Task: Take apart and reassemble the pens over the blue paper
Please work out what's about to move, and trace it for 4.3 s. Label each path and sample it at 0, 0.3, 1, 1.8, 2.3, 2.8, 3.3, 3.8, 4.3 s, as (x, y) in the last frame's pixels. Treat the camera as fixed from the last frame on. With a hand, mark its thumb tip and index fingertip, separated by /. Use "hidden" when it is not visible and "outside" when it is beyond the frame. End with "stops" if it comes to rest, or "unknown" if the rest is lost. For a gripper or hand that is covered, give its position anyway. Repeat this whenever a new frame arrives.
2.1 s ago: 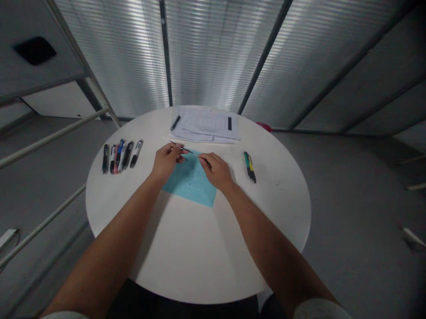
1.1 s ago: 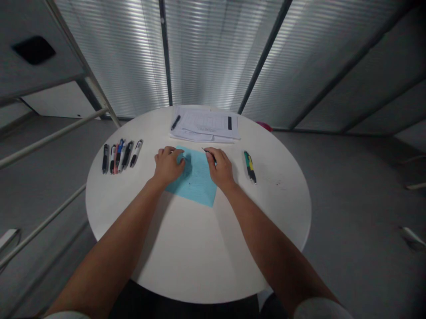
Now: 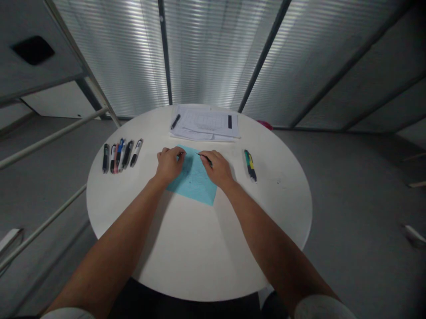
left hand: (184, 155)/(186, 154) (183, 155)/(185, 154) (187, 148)/(189, 149) (195, 155)/(195, 156) (193, 154)/(194, 154) (194, 156)/(194, 157) (197, 157)/(197, 160) (198, 156)/(195, 162) (199, 155)/(194, 164)

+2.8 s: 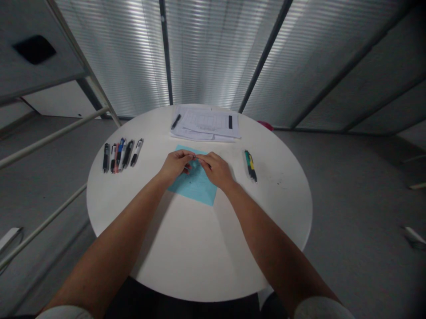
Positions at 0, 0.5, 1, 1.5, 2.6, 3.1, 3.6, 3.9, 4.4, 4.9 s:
left hand: (194, 157)/(194, 157) (197, 157)/(197, 160) (198, 156)/(195, 162) (199, 156)/(194, 164) (199, 160)/(195, 161) (199, 162)/(196, 159) (179, 157)/(177, 148) (180, 160)/(181, 156) (181, 161)/(184, 158) (172, 157)/(174, 152)
right hand: (201, 161)/(194, 156) (200, 162)/(196, 158) (200, 162)/(198, 159) (199, 163)/(198, 160) (200, 163)/(198, 160) (200, 163)/(198, 160) (204, 160)/(201, 156) (203, 160)/(201, 157) (206, 159)/(203, 155) (211, 158)/(209, 154)

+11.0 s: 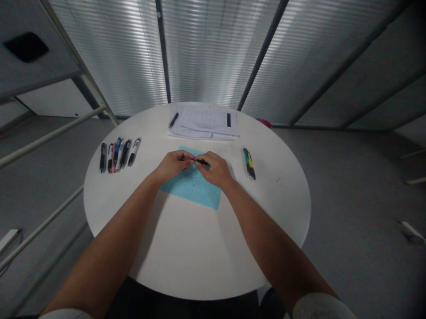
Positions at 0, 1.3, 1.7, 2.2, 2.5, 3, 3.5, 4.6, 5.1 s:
small silver pen tip: (192, 159) (194, 160) (193, 158) (191, 158) (187, 153) (187, 152) (187, 153) (182, 148) (184, 148)
left hand: (195, 162)/(194, 160) (197, 161)/(194, 161) (196, 160)/(194, 159) (194, 160)/(193, 157) (191, 157)/(191, 154) (191, 157)/(190, 154) (191, 157)/(191, 154) (185, 150)/(183, 147) (184, 150)/(182, 145)
right hand: (198, 163)/(195, 161) (201, 164)/(198, 162) (197, 162)/(197, 162) (203, 163)/(199, 157) (201, 160)/(200, 158) (202, 159)/(203, 156) (197, 162)/(199, 158) stops

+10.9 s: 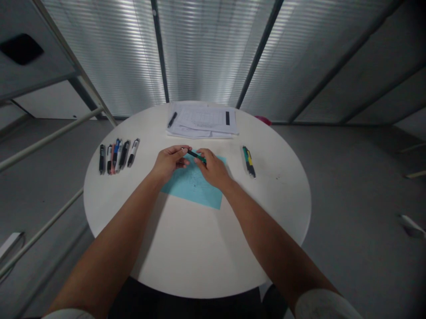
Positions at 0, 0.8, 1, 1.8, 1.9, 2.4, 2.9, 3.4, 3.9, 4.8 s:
green and black pen: (199, 157) (198, 156) (199, 156) (199, 157) (199, 156) (198, 155) (205, 145) (208, 150) (214, 150) (220, 157)
small silver pen tip: (186, 150) (184, 150) (184, 149) (182, 148) (182, 148) (181, 148) (186, 148) (189, 156) (194, 154) (204, 165)
left hand: (189, 151)/(189, 149) (187, 149)/(187, 149) (186, 149)/(187, 147) (184, 147)/(185, 147) (184, 147)/(185, 147) (183, 146)/(183, 147) (188, 149)/(186, 149) (192, 157)/(191, 155) (187, 159)/(189, 157) (182, 161)/(186, 159)
right hand: (197, 159)/(196, 155) (199, 157)/(197, 158) (197, 159)/(197, 157) (198, 159)/(199, 156) (200, 157)/(199, 156) (202, 153)/(201, 154) (226, 138)/(215, 143) (230, 140)/(214, 147) (238, 140)/(220, 149) (229, 136)/(221, 150)

